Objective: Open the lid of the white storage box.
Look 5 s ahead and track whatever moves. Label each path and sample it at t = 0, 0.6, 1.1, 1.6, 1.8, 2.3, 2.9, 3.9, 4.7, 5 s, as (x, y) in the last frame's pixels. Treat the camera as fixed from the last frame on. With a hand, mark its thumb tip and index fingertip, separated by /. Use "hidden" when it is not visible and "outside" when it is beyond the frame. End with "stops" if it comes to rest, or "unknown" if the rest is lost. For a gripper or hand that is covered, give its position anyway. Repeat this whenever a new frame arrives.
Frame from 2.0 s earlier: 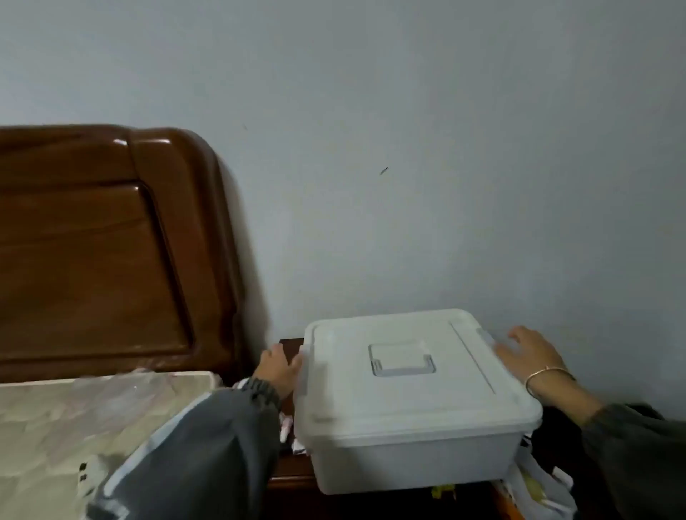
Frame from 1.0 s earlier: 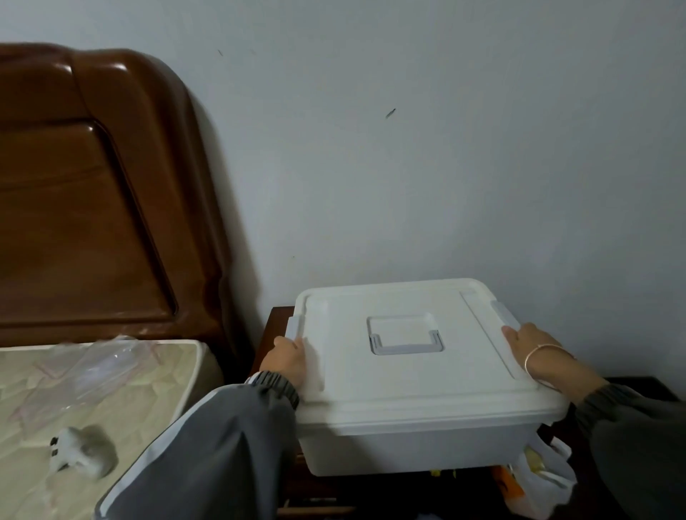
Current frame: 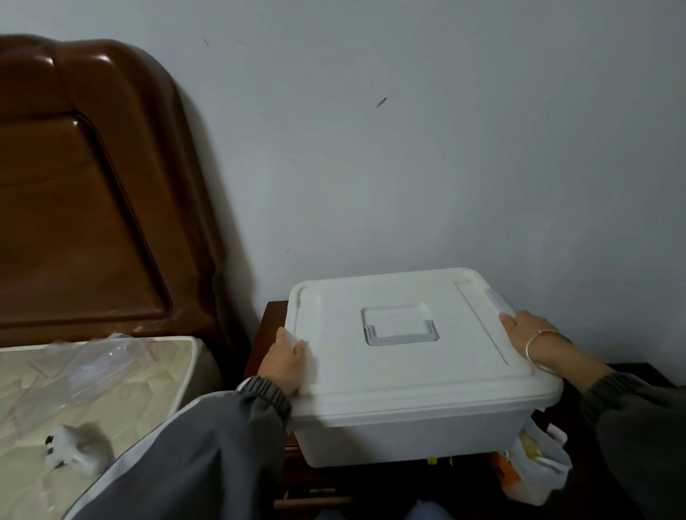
white plastic lid with grey handle: (405, 337) (405, 337) (405, 336) (402, 293) (400, 223) (383, 194) (387, 246) (383, 252) stops
left hand: (302, 340)/(294, 344) (300, 338)/(292, 344) (298, 330)/(299, 338) (289, 278)/(310, 290) (274, 219)/(292, 227) (284, 199)/(295, 205) (300, 231)/(306, 237) (301, 237)/(306, 242) (232, 285)/(232, 265) (185, 424)/(192, 398)
right hand: (506, 310)/(518, 326) (517, 335)/(517, 358) (513, 301)/(494, 321) (524, 271)/(497, 285) (523, 232)/(515, 232) (466, 188)/(469, 183) (459, 225)/(454, 233) (458, 228)/(454, 241) (425, 230)/(414, 225) (284, 383)/(276, 369)

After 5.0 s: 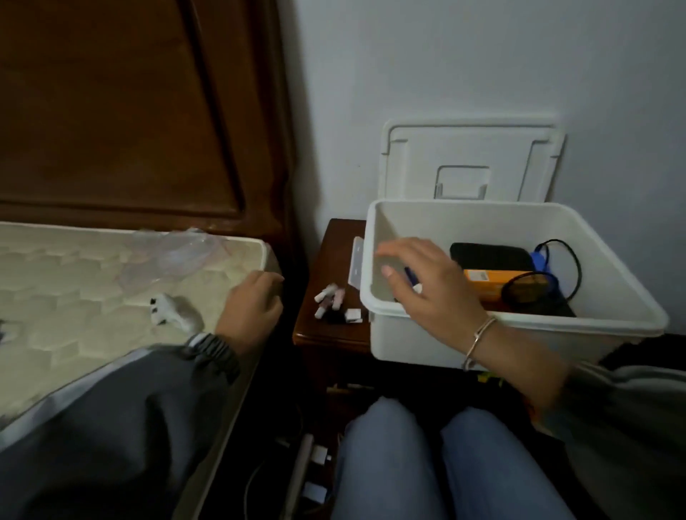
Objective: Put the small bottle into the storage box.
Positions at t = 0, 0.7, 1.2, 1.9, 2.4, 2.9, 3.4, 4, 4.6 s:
mauve nail polish bottle with white cap: (324, 308) (324, 308) (324, 308) (290, 304) (327, 285) (384, 260) (407, 253) (393, 257) (381, 260)
silver nail polish bottle with black cap: (347, 315) (347, 315) (336, 323) (319, 337) (379, 305) (493, 247) (494, 226) (492, 232) (482, 236)
left hand: (275, 301)/(279, 281) (302, 324)/(299, 313) (319, 309)/(311, 310) (283, 298)/(279, 303) (313, 274)/(320, 280) (381, 243)/(380, 248) (413, 251)/(409, 246) (388, 260)/(384, 246) (394, 219)/(393, 207)
right hand: (388, 267)/(378, 255) (335, 343)/(332, 310) (341, 327)/(340, 314) (314, 327)/(317, 326) (388, 291)/(372, 282) (494, 230)/(486, 219) (488, 214)/(491, 206) (486, 215)/(486, 208) (475, 223)/(476, 218)

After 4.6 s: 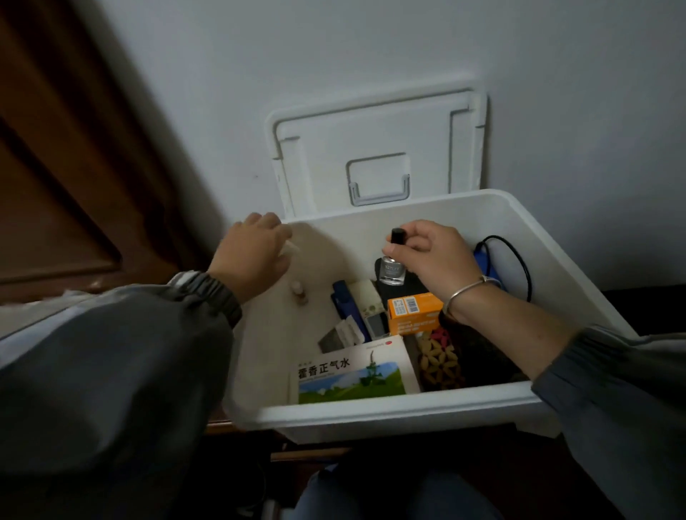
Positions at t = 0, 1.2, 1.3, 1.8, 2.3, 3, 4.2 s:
silver nail polish bottle with black cap: (393, 263) (310, 287) stops
white nail polish bottle: (229, 355) (229, 355) (229, 355) (229, 355) (229, 355) (221, 357) (194, 355)
pink nail polish bottle with white cap: (245, 361) (245, 361) (245, 361) (245, 361) (245, 361) (239, 373) (281, 343)
left hand: (288, 249)/(287, 232) (255, 246)/(272, 250) (256, 246)/(271, 253) (194, 313)/(197, 297) (147, 388)/(151, 367) (217, 355)/(219, 351) (175, 335)/(202, 349)
right hand: (383, 244)/(385, 235) (306, 280)/(305, 273) (308, 281)/(307, 271) (221, 269)/(214, 255) (212, 408)/(206, 375) (235, 381)/(240, 355) (265, 313)/(252, 329)

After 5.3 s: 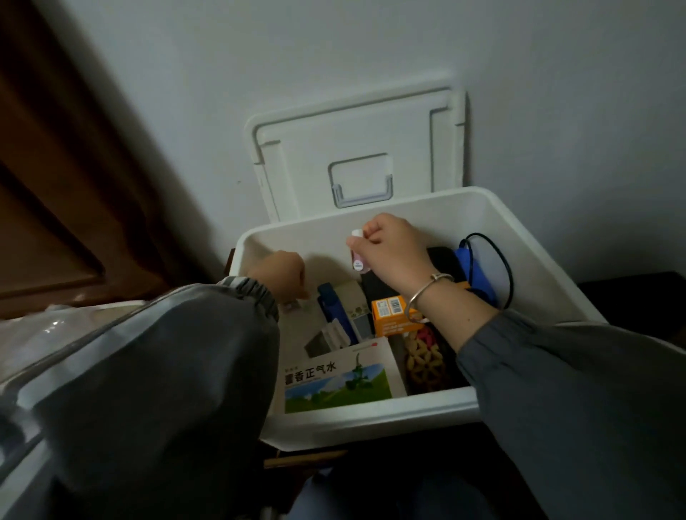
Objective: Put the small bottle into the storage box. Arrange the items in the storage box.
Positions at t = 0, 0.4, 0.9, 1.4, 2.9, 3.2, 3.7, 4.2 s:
white storage box: (397, 319) (397, 319) (397, 319) (397, 319) (397, 319) (397, 319) (382, 337) (333, 372)
pink nail polish bottle with white cap: (359, 253) (349, 257) (353, 265) (318, 279) (287, 311) stops
left hand: (308, 293)/(294, 291) (306, 292)/(291, 285) (290, 284)/(286, 282) (248, 254)/(257, 244) (243, 265)/(252, 261) (251, 311)/(253, 285) (217, 357)/(225, 317) (152, 388)/(155, 345)
right hand: (349, 236)/(360, 241) (338, 240)/(349, 241) (340, 246)/(350, 250) (308, 267)/(316, 266) (327, 247)/(330, 236) (540, 255)/(558, 222) (546, 309)/(535, 279) (492, 348)/(484, 314)

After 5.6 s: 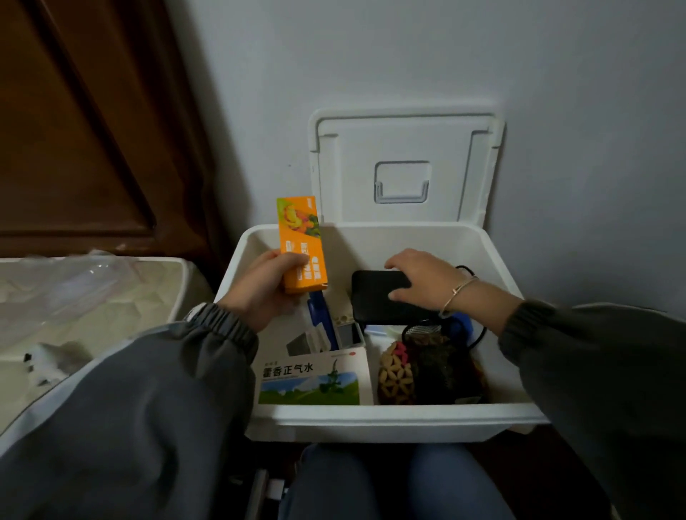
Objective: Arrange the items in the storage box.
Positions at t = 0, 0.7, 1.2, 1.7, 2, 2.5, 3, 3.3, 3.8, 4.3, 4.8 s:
orange carton with pineapple picture: (302, 243) (296, 254) (301, 250) (316, 252) (305, 250) (282, 240) (277, 238) (270, 236) (251, 229) (287, 238) (307, 242)
black zippered case: (394, 297) (392, 302) (389, 247) (361, 257) (328, 253) (296, 239) (294, 236) (288, 231) (276, 217) (312, 231) (331, 237)
white and green medicine box: (314, 380) (314, 380) (314, 380) (314, 380) (314, 380) (314, 380) (308, 385) (307, 383) (380, 209) (336, 231) (322, 186)
left hand: (309, 257)/(305, 257) (304, 259)/(303, 251) (302, 248)/(306, 244) (317, 245)/(330, 251) (304, 236)/(316, 240) (279, 226)/(284, 226) (272, 224)/(279, 223) (266, 222)/(280, 220) (246, 213)/(263, 207) (287, 223)/(301, 224) (311, 227)/(325, 232)
right hand: (386, 293)/(384, 262) (387, 310)/(388, 277) (395, 235)/(406, 225) (379, 239)/(377, 239) (356, 231)/(345, 234) (335, 383)/(330, 333) (340, 396)/(346, 358) (340, 371)/(343, 356) (405, 238)/(401, 236) (361, 260)/(355, 255) (350, 252)/(340, 257)

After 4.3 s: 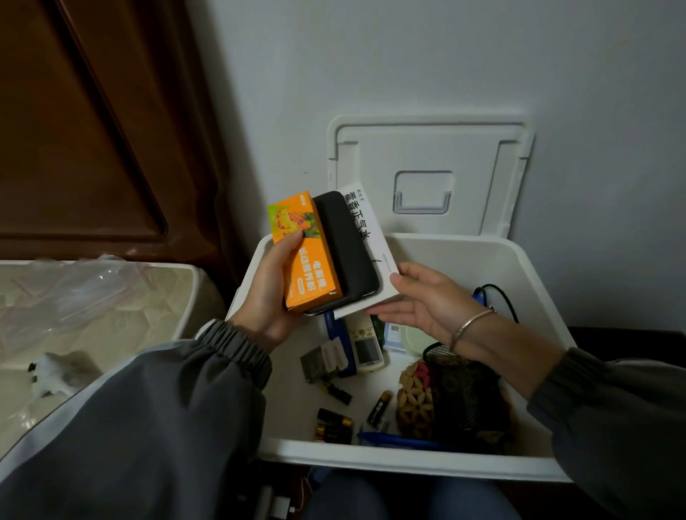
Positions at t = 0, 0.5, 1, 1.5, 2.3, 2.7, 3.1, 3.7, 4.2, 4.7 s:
orange carton with pineapple picture: (304, 251) (327, 256) (296, 254) (252, 255) (252, 257) (263, 261) (260, 262) (271, 266) (310, 315) (306, 362)
black zippered case: (339, 250) (358, 258) (332, 260) (283, 249) (282, 252) (291, 256) (290, 256) (301, 261) (286, 310) (296, 331)
white and green medicine box: (362, 249) (351, 201) (317, 191) (214, 188) (216, 194) (230, 191) (235, 188) (256, 191) (303, 242) (299, 303)
bunch of black and gold batteries: (343, 417) (343, 417) (343, 417) (329, 407) (327, 413) (351, 426) (359, 420) (370, 410) (379, 402) (379, 402)
small grey case with white cap: (324, 360) (324, 360) (324, 360) (312, 365) (312, 383) (343, 375) stops
small grey case with white cap: hidden hidden hidden hidden hidden (341, 398) (344, 398) (349, 397) (354, 407) (354, 407)
left hand: (307, 237)/(321, 238) (333, 243)/(346, 247) (307, 237)/(313, 240) (255, 244)/(224, 221) (255, 249)/(223, 224) (267, 250)/(228, 221) (268, 252)/(233, 221) (283, 257)/(238, 220) (333, 302)/(284, 237) (324, 356)/(277, 298)
right hand: (385, 278)/(376, 272) (377, 272)/(361, 273) (366, 291)/(360, 310) (321, 428)/(306, 358) (326, 423)/(315, 387) (351, 425)/(343, 404) (336, 441)/(313, 433) (357, 440)/(323, 426) (465, 277)/(472, 223) (503, 284)/(520, 236)

